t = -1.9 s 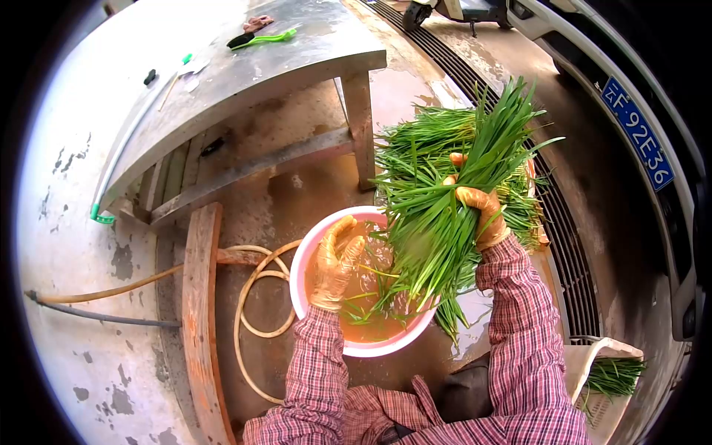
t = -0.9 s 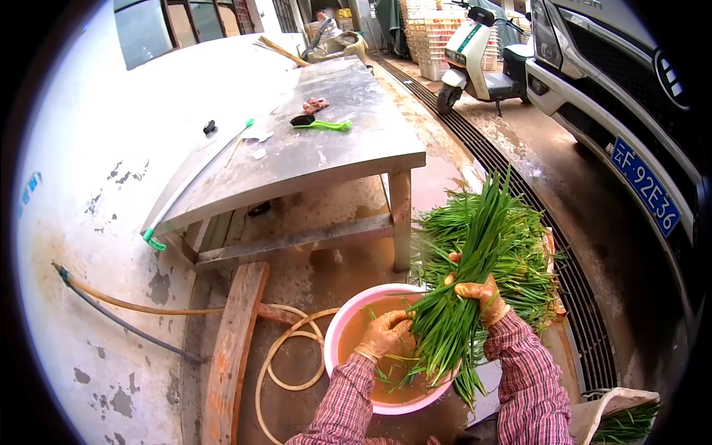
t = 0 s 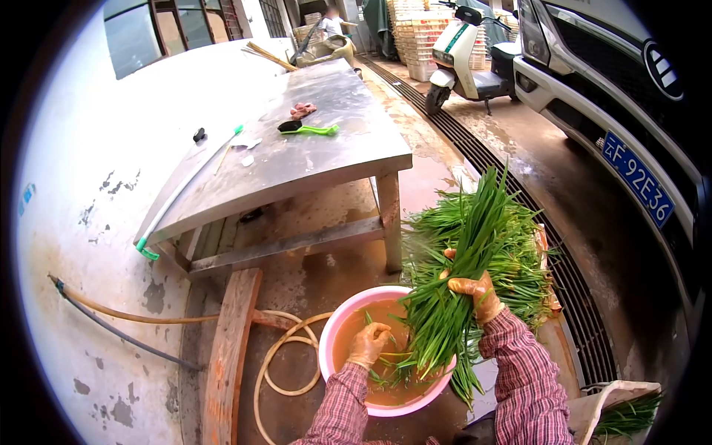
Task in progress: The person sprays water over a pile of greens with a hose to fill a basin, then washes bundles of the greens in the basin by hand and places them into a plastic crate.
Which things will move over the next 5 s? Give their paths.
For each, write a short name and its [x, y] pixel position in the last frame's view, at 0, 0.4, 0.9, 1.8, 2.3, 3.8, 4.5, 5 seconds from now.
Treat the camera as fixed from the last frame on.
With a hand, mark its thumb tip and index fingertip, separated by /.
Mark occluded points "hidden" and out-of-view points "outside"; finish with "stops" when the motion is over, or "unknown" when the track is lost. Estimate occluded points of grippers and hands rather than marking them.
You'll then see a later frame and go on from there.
bundle of long green leaves: [459, 278] [462, 275] [461, 277] [491, 261] [532, 161] [644, 407] [630, 418] [639, 399]
left hand: [388, 332]/[387, 329] [404, 362]/[405, 335] [409, 355]/[410, 356] [398, 353]/[373, 340] [419, 365]/[402, 353] [404, 366]/[404, 357] [403, 361]/[397, 354] [421, 347]/[420, 343]
right hand: [454, 280]/[450, 253] [453, 279]/[451, 252] [452, 276]/[453, 252] [484, 258]/[493, 237] [521, 153]/[528, 146] unknown

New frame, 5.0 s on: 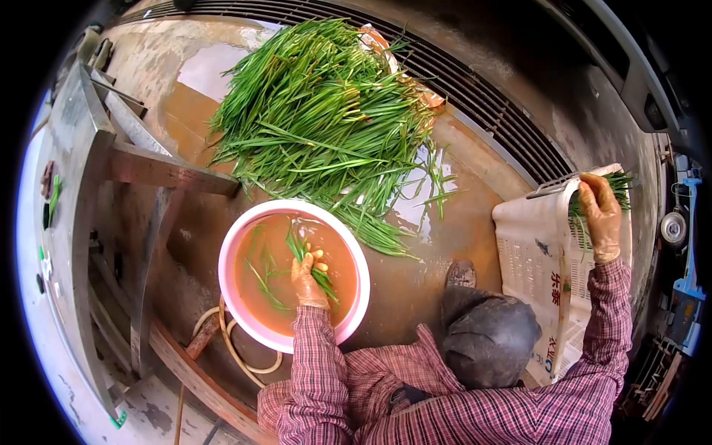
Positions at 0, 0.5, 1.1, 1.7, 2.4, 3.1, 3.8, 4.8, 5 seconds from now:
bundle of long green leaves: [309, 264] [324, 288] [364, 256] [330, 196] [328, 180] [310, 158] [301, 152] [298, 168] [274, 175]
small handful of green leaves: [376, 231] [371, 228] [363, 197] hidden hidden hidden hidden hidden hidden
left hand: [314, 257]/[311, 250] [319, 279]/[324, 272] [331, 248]/[365, 232] [321, 180]/[319, 178] [321, 170]/[326, 168] [306, 139]/[320, 155] [302, 161]/[323, 147] [310, 175]/[321, 163] [305, 196]/[308, 175]
right hand: [582, 188]/[581, 179] [395, 249]/[397, 228] [419, 246]/[417, 232] [296, 115]/[296, 95] [287, 73]/[281, 72] [302, 87]/[295, 61] [324, 158]/[335, 133] [326, 192]/[333, 148] [313, 223]/[312, 159]

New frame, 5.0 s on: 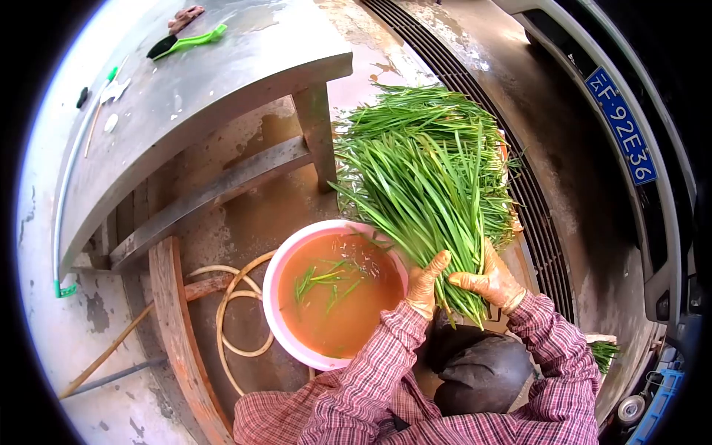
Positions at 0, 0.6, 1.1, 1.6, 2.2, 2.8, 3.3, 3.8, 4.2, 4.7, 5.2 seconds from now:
bundle of long green leaves: [428, 222] [303, 265] [305, 271] [311, 266] [315, 263] [318, 274] [298, 253] [328, 277] [318, 270] [299, 279] [298, 290]
left hand: [446, 255]/[440, 237] [342, 301]/[326, 281] [303, 291]/[279, 290] [322, 269]/[308, 274] [335, 279]/[325, 281] [315, 261]/[311, 265] [326, 271]/[305, 250] [360, 303]/[345, 277] [340, 280]/[322, 264] [327, 274]/[312, 258] [312, 281]/[299, 267]
right hand: [454, 281]/[461, 232] [354, 310]/[346, 271] [349, 279]/[361, 255] [326, 288]/[342, 261] [342, 290]/[345, 282] [320, 287]/[320, 260] [319, 271]/[300, 242] [342, 302]/[324, 278] [358, 313]/[353, 278] [388, 274]/[383, 263] [405, 250]/[401, 239]

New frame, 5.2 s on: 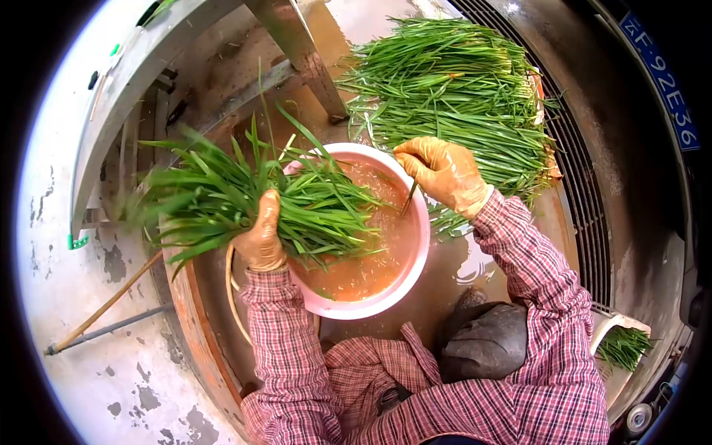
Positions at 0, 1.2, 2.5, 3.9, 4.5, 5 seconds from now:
bundle of long green leaves: [267, 206] [283, 212] [287, 228] [291, 230] [301, 228] [282, 265]
left hand: [279, 194]/[273, 182] [301, 208]/[287, 188] [220, 245]/[236, 234] [246, 263]/[256, 242] [256, 262]/[266, 242] [237, 290]/[235, 275]
right hand: [400, 163]/[399, 153] [432, 162]/[430, 147] [359, 221]/[360, 212] [353, 237]/[356, 236] [357, 236]/[356, 245] [386, 239]/[386, 231]

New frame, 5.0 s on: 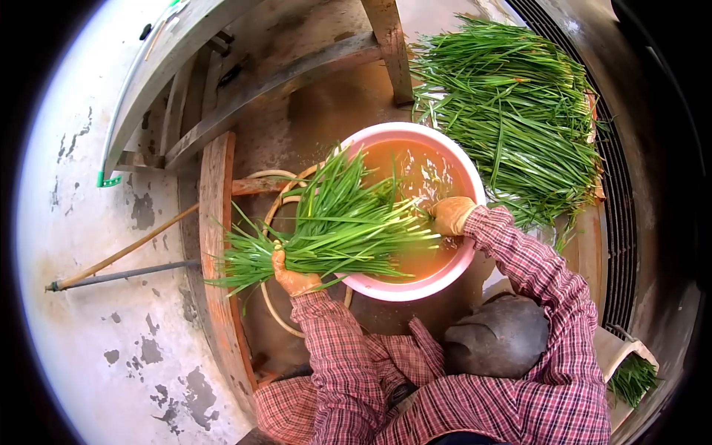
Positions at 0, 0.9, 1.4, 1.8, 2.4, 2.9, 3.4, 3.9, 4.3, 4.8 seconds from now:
bundle of long green leaves: [328, 234] [327, 244] [329, 251] [319, 258] [323, 263] [340, 264] [340, 239] [346, 237] [339, 236] [322, 240]
left hand: [277, 251]/[276, 236] [316, 255]/[313, 241] [315, 263]/[311, 247] [307, 273]/[301, 258] [291, 273]/[289, 259] [278, 251]/[285, 245] [274, 251]/[281, 241] [287, 241]/[296, 233] stops
right hand: [438, 226]/[438, 218] [428, 184]/[431, 180] [401, 231]/[390, 212] [438, 201]/[438, 194] [393, 241]/[388, 240] [408, 264]/[395, 255] [522, 199]/[513, 193] [479, 228]/[480, 195] [420, 231]/[433, 223] [384, 242]/[382, 223]

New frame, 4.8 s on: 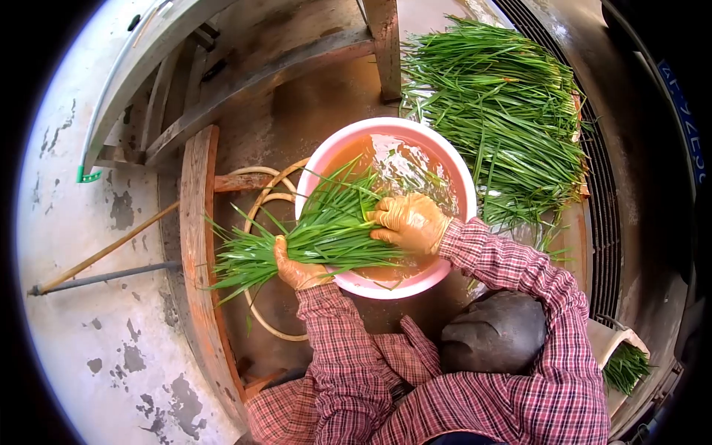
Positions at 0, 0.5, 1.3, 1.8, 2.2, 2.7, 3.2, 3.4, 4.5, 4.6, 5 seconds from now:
bundle of long green leaves: [311, 236] [314, 239] [326, 221] [354, 162] [465, 63] [692, 233] [604, 352] [601, 341] [624, 333] stops
bunch of long green leaves: hidden hidden hidden hidden hidden hidden hidden hidden [531, 128] [531, 128] [513, 139]
left hand: [276, 238]/[285, 230] [277, 241]/[289, 229] [324, 208]/[316, 195] [372, 167]/[358, 149] [486, 86]/[488, 78] unknown
right hand: [378, 237]/[374, 218] [424, 189]/[431, 180] [439, 232]/[439, 218] [435, 236]/[424, 152] [500, 180]/[561, 91] [668, 259]/[696, 249] [592, 353]/[601, 358] [579, 345]/[590, 347] [548, 165]/[557, 141] [539, 147]/[547, 122] [520, 176]/[533, 171]

